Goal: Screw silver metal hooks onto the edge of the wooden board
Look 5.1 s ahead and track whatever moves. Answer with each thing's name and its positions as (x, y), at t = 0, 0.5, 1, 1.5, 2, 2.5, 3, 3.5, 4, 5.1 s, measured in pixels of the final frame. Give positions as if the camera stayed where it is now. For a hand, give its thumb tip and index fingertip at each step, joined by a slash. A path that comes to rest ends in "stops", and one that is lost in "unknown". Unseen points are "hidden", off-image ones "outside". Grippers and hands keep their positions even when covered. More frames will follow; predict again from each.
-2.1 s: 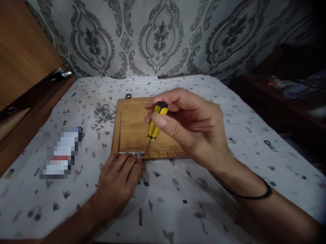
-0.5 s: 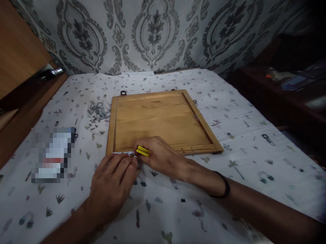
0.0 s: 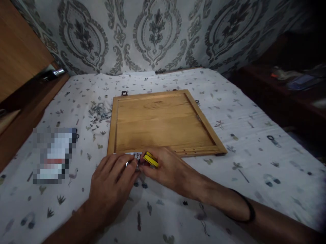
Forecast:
yellow and black screwdriver: (152, 160) (152, 167) (152, 164) stops
left hand: (136, 167)/(137, 163) (135, 169)/(138, 164) (132, 156)/(137, 158) (131, 158)/(137, 163) (134, 158)/(138, 166) (135, 153)/(136, 158) (140, 156)/(139, 160) (139, 154)/(138, 161) (140, 154)/(137, 159) (134, 172)/(141, 164)
right hand: (143, 165)/(142, 167) (138, 170)/(138, 174) (137, 168)/(143, 174) (138, 166)/(143, 173) (139, 166)/(143, 173) (137, 167)/(143, 174) (138, 168)/(142, 173) (138, 169)/(142, 174) (138, 169)/(142, 175) (139, 166)/(142, 173)

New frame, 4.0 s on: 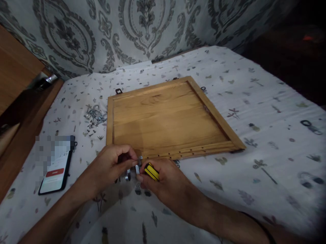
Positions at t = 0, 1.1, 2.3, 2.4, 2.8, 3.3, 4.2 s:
yellow and black screwdriver: (152, 172) (152, 173) (151, 181) (153, 184) (153, 184) (153, 184) (149, 160)
left hand: (138, 160)/(136, 166) (132, 182)/(140, 173) (133, 178)/(138, 172) (133, 179)/(138, 172) (134, 177)/(138, 172) (132, 178)/(137, 172) (132, 181)/(137, 173)
right hand: (138, 176)/(143, 184) (138, 175)/(141, 183) (156, 175)/(148, 176) (156, 177)/(149, 180) (163, 180)/(152, 181) (169, 181)/(152, 182) (140, 163)/(143, 170)

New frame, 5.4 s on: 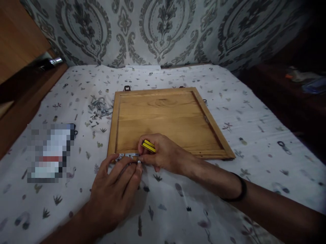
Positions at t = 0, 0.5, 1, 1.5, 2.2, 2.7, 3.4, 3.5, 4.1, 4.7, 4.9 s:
yellow and black screwdriver: (150, 146) (151, 148) (211, 127) (173, 133) (162, 135) (150, 141) (148, 153) (147, 152) (151, 149) (158, 155) (158, 156)
right hand: (138, 159)/(141, 154) (140, 158)/(143, 159) (212, 82)/(205, 122) unknown

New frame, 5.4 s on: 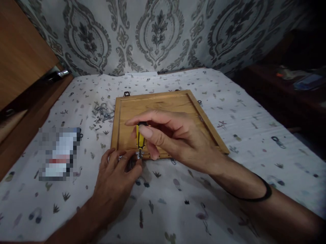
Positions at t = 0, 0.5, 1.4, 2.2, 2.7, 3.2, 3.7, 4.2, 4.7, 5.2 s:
yellow and black screwdriver: (140, 139) (139, 141) (142, 140) (143, 145) (141, 144) (140, 140) (139, 142) (138, 141) (137, 146) (138, 145)
left hand: (134, 166)/(141, 162) (134, 166)/(141, 161) (134, 166)/(140, 163) (135, 166)/(141, 162) (135, 166)/(141, 162) (140, 167)/(141, 161) (138, 168)/(141, 162) (137, 171)/(141, 162) (135, 169)/(142, 161) (131, 166)/(141, 161)
right hand: (136, 129)/(126, 127) (128, 133)/(133, 133) (138, 132)/(128, 132) (130, 143)/(140, 138) (134, 139)/(128, 138) (127, 134)/(127, 125) (128, 134)/(129, 137) (134, 131)/(124, 133) (129, 148)/(129, 144) (129, 140)/(130, 138)

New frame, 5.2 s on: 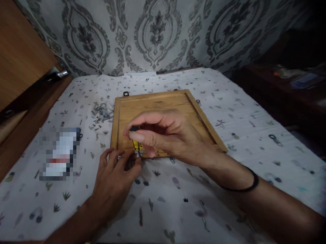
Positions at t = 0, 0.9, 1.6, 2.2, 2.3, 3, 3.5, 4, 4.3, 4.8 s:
yellow and black screwdriver: (137, 142) (138, 141) (137, 142) (139, 141) (139, 140) (139, 137) (138, 139) (141, 136) (140, 136) (137, 137)
right hand: (128, 137)/(129, 136) (122, 140)/(145, 130) (125, 142)/(130, 143) (129, 140)/(129, 138) (123, 144)/(130, 139) (124, 141)/(138, 141) (131, 138)/(123, 140) (130, 142)/(128, 134) (126, 142)/(138, 144) (128, 147)/(138, 150)

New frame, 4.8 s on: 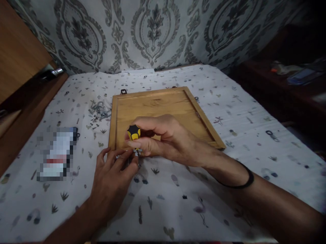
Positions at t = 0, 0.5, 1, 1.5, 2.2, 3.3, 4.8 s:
yellow and black screwdriver: (134, 136) (139, 133) (136, 139) (140, 139) (138, 140) (137, 138) (154, 131)
right hand: (125, 147)/(136, 150) (125, 143)/(124, 128) (121, 147)/(131, 149) (135, 137)/(123, 132) (126, 145)/(122, 137) (119, 145)/(142, 146) (144, 116)/(153, 128)

